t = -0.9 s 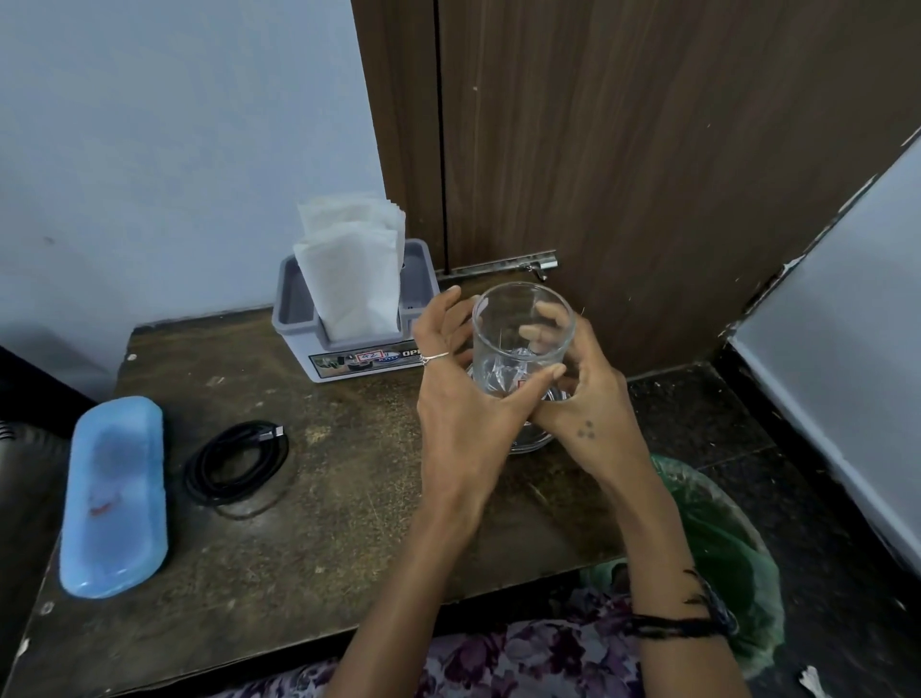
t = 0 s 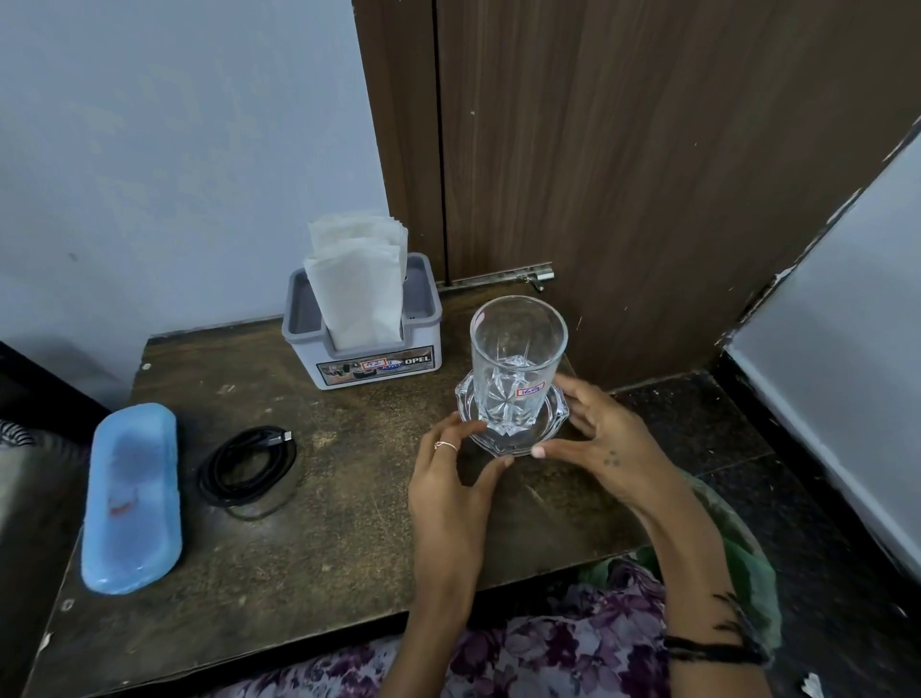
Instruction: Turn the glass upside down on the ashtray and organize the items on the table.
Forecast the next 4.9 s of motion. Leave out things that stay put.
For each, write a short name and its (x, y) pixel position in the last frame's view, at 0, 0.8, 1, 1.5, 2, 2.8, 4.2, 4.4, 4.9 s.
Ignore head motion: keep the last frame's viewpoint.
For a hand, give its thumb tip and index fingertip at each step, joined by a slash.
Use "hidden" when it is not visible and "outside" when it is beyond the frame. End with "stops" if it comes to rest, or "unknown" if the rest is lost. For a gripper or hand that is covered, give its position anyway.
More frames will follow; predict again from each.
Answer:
clear drinking glass: (515, 367) (501, 309) (494, 288) (482, 278) stops
clear glass ashtray: (512, 416) (504, 353) (496, 331) (486, 320) stops
coiled black cable: (246, 466) (246, 466) (246, 466) (246, 466) (246, 466) (246, 466) (244, 456) (250, 442) (271, 362)
left hand: (508, 458)/(487, 422) (478, 377)/(472, 358) (479, 365)/(467, 338) (481, 368)/(454, 321) (466, 392)/(454, 342) (363, 391)/(293, 341) (186, 460)/(197, 446) (198, 453)/(215, 427) (253, 399)/(245, 366)
right hand: (527, 454)/(536, 370) (501, 379)/(523, 363) (496, 354)/(517, 339) (486, 343)/(508, 327) (488, 351)/(512, 316) (413, 347)/(435, 326) (208, 501)/(215, 457) (221, 469)/(228, 449) (287, 398)/(275, 364)

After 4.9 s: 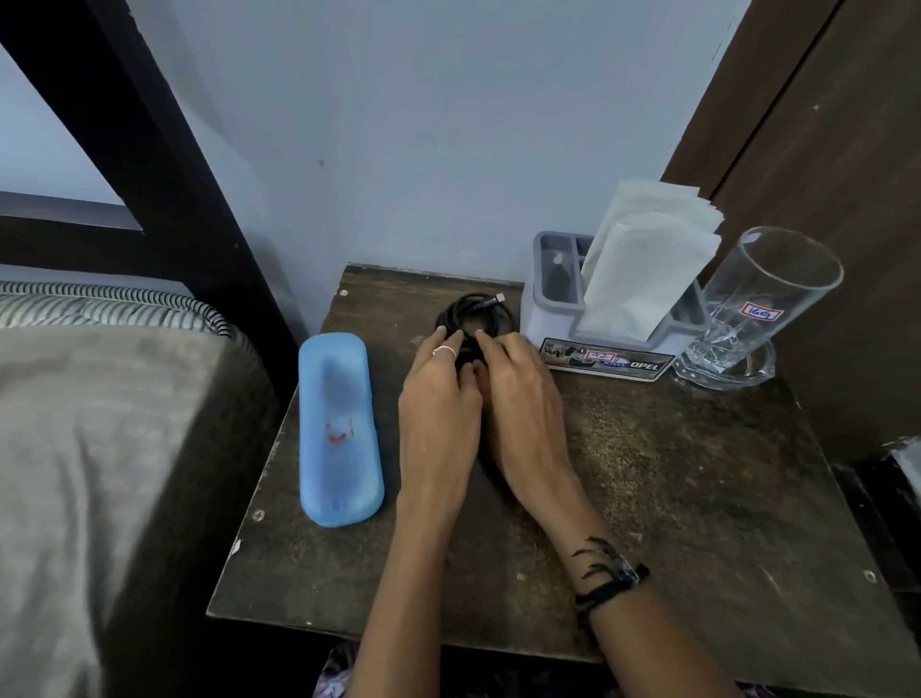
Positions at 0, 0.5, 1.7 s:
blue plastic case: (338, 426) (338, 426) (379, 312)
left hand: (458, 361)/(452, 323) (384, 365)/(414, 341) (360, 352)/(343, 316)
right hand: (482, 370)/(479, 330) (405, 382)/(406, 339) (358, 374)/(385, 328)

